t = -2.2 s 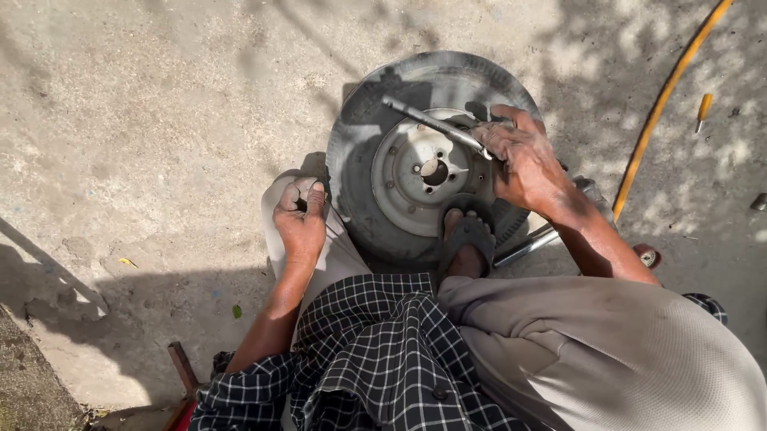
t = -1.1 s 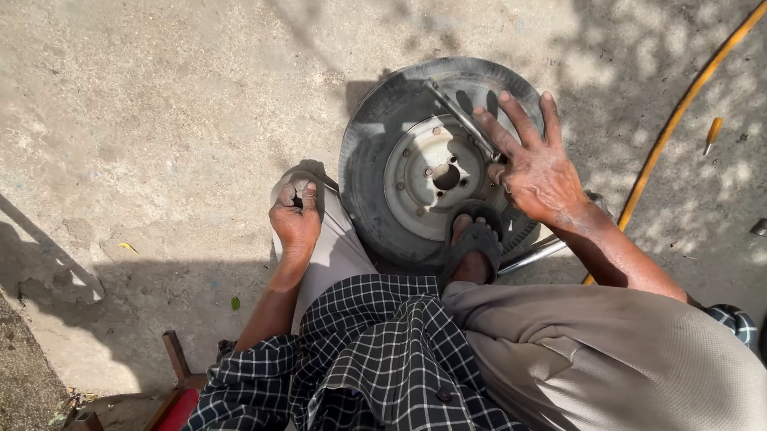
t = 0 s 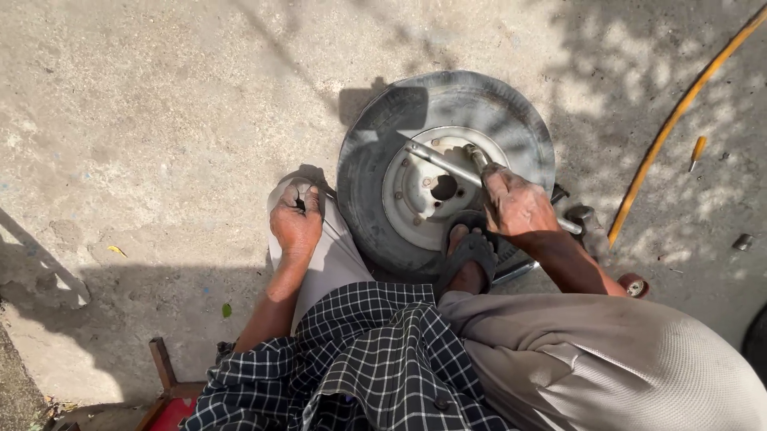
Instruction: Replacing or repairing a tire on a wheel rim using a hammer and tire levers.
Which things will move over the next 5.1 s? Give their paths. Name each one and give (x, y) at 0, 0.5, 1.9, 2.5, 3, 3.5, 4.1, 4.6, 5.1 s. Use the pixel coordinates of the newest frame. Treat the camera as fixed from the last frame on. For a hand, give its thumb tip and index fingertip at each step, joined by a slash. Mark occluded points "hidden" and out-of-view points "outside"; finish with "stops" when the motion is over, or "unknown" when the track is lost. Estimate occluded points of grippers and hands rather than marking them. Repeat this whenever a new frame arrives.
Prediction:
steel T-handle socket wrench: (481, 180) (487, 150) (529, 143) (572, 145) (506, 110) (420, 190) (466, 181) (471, 163) (473, 154)
left hand: (315, 187)/(307, 188) (317, 186)/(310, 195) (513, 165)/(501, 153) (523, 173)/(517, 155) (530, 71)/(511, 66) (313, 193)/(324, 186) (475, 220)/(489, 226) (308, 156)/(311, 162) (317, 195)/(299, 189)
right hand: (490, 200)/(490, 178) (493, 168)/(498, 148) (601, 104)/(609, 98) outside/(759, 262) outside (450, 195)/(451, 140) (464, 141)/(446, 120) (467, 151)/(451, 118) (475, 185)/(493, 132)

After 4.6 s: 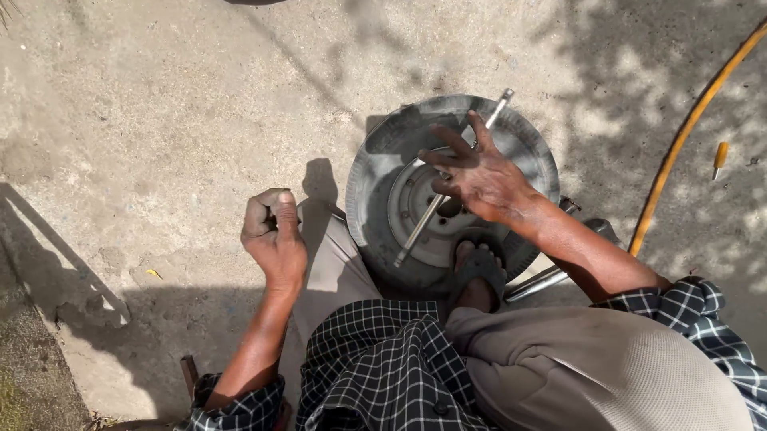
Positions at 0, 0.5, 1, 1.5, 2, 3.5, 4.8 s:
steel T-handle socket wrench: (440, 196) (440, 188) (439, 191) (426, 179) (428, 202) (424, 210) (400, 211)
left hand: (286, 196)/(290, 202) (307, 231)/(291, 226) (307, 227)/(296, 229) (304, 224)/(291, 224) (304, 228)/(295, 225) (307, 230)/(298, 233) (300, 229)/(293, 229)
right hand: (437, 186)/(417, 158) (445, 216)/(455, 168) (450, 192)/(427, 185) (433, 206)/(448, 209) (445, 208)/(419, 187) (423, 225)/(424, 191) (425, 219)/(401, 192)

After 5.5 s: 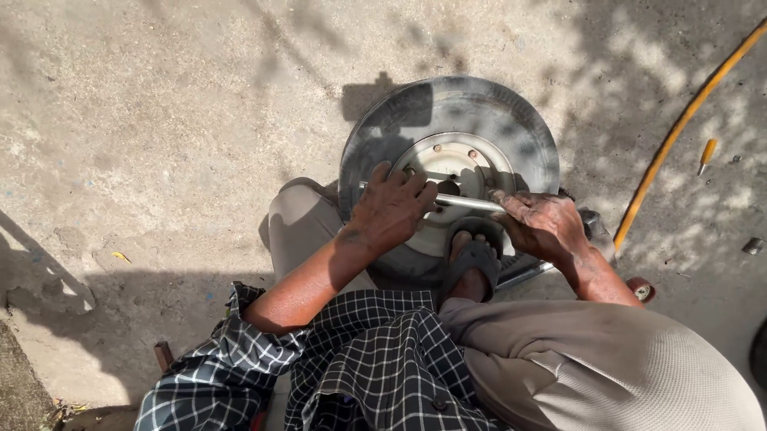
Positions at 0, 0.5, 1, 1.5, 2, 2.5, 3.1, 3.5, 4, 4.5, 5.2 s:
steel T-handle socket wrench: (452, 200) (476, 201) (509, 204) (518, 105) (369, 175) (384, 226) (417, 218) (415, 219) (434, 207) stops
left hand: (424, 210)/(427, 191) (454, 212)/(437, 195) (449, 207)/(440, 200) (524, 107)/(515, 95) (257, 78)/(261, 62) (319, 242)/(318, 258) (493, 307)/(492, 306) (386, 219)/(355, 169) (438, 253)/(439, 266) (435, 261)/(417, 236) (392, 238)/(376, 239)
right hand: (490, 218)/(490, 192) (522, 215)/(527, 191) (643, 314)/(597, 288) outside (505, 185)/(528, 128) (427, 227)/(417, 196) (432, 224)/(431, 165) (432, 219)/(405, 207) (432, 248)/(451, 188) (457, 195)/(456, 160) (430, 225)/(408, 220)

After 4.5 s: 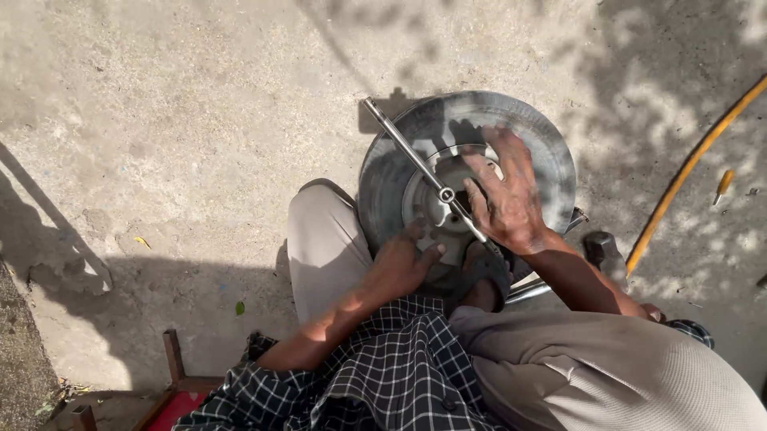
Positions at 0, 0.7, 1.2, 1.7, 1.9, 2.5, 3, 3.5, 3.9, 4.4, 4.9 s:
steel T-handle socket wrench: (443, 193) (447, 197) (434, 205) (436, 198) (430, 198) (442, 186) (545, 178) (626, 205) (672, 214) outside (741, 220)
grey tire on white rim: (466, 198) (466, 198) (466, 198) (466, 198) (466, 198) (466, 198) (466, 198) (479, 155) (475, 153) (461, 156) (391, 147)
left hand: (443, 246)/(427, 223) (403, 224)/(387, 226) (438, 297)/(439, 283) (378, 211)/(369, 203) (304, 189)/(296, 183) (340, 188)/(328, 178) (395, 184)/(375, 149) (419, 171)/(399, 117) (443, 171)/(446, 155) (457, 196)/(463, 184) (424, 183)/(407, 160)
right hand: (466, 182)/(465, 146) (440, 212)/(418, 206) (439, 222)/(421, 183) (434, 217)/(437, 165) (440, 226)/(420, 174) (446, 211)/(431, 166) (541, 189)/(559, 187) (613, 210)/(636, 214) (647, 219)/(654, 213) outside (710, 227)/(738, 225)

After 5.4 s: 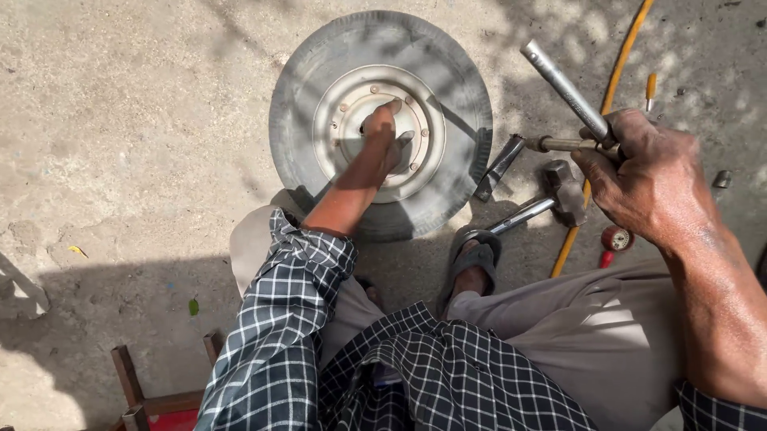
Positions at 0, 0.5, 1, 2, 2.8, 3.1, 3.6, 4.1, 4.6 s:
steel T-handle socket wrench: (597, 134) (600, 129) (649, 114) (456, 131) (447, 145) (468, 157) (471, 175) (490, 185) (522, 195)
grey tire on white rim: (380, 127) (380, 133) (398, 139) (398, 141) (406, 158) stops
left hand: (399, 102)/(398, 101) (385, 105)/(384, 114) (343, 137)/(291, 94) (339, 146)/(287, 97) (412, 121)/(406, 89) (450, 100)/(461, 62) (423, 159)/(417, 147) (490, 170)/(483, 164) (491, 194)/(470, 185)
right hand: (581, 155)/(602, 142) (584, 147)/(603, 136) (621, 114)/(647, 104) (453, 143)/(466, 134) (456, 168)/(462, 156) (457, 172)/(470, 160) (490, 188)/(479, 149) (540, 211)/(534, 184) (553, 215)/(584, 186)

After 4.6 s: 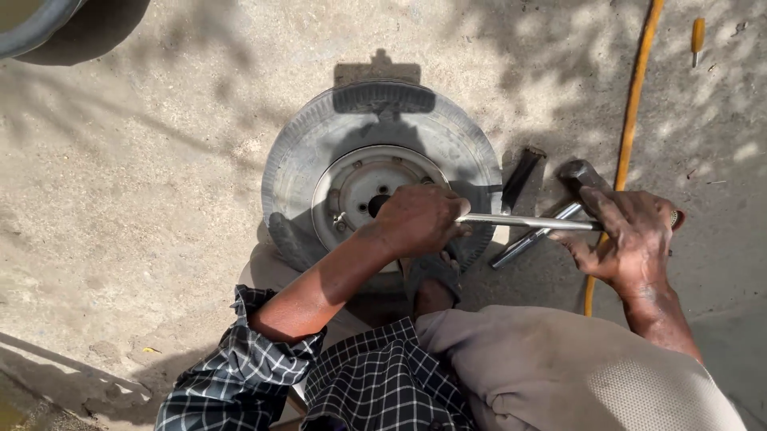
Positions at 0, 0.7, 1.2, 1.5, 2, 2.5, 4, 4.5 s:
steel T-handle socket wrench: (509, 220) (521, 224) (440, 171) (435, 149) (378, 221) (440, 219) (448, 183) (452, 193)
left hand: (468, 232)/(446, 222) (467, 232)/(456, 217) (456, 209)/(443, 197) (397, 116)/(395, 92) (311, 232)/(294, 229) (397, 260)/(388, 263) (382, 227)/(382, 223) (401, 263)/(401, 266)
right hand: (552, 232)/(587, 192) (714, 346)/(650, 303) (326, 42)/outside (423, 220)/(465, 137) (435, 221)/(391, 196) (454, 219)/(433, 175) (456, 194)/(429, 170) (444, 213)/(490, 164)

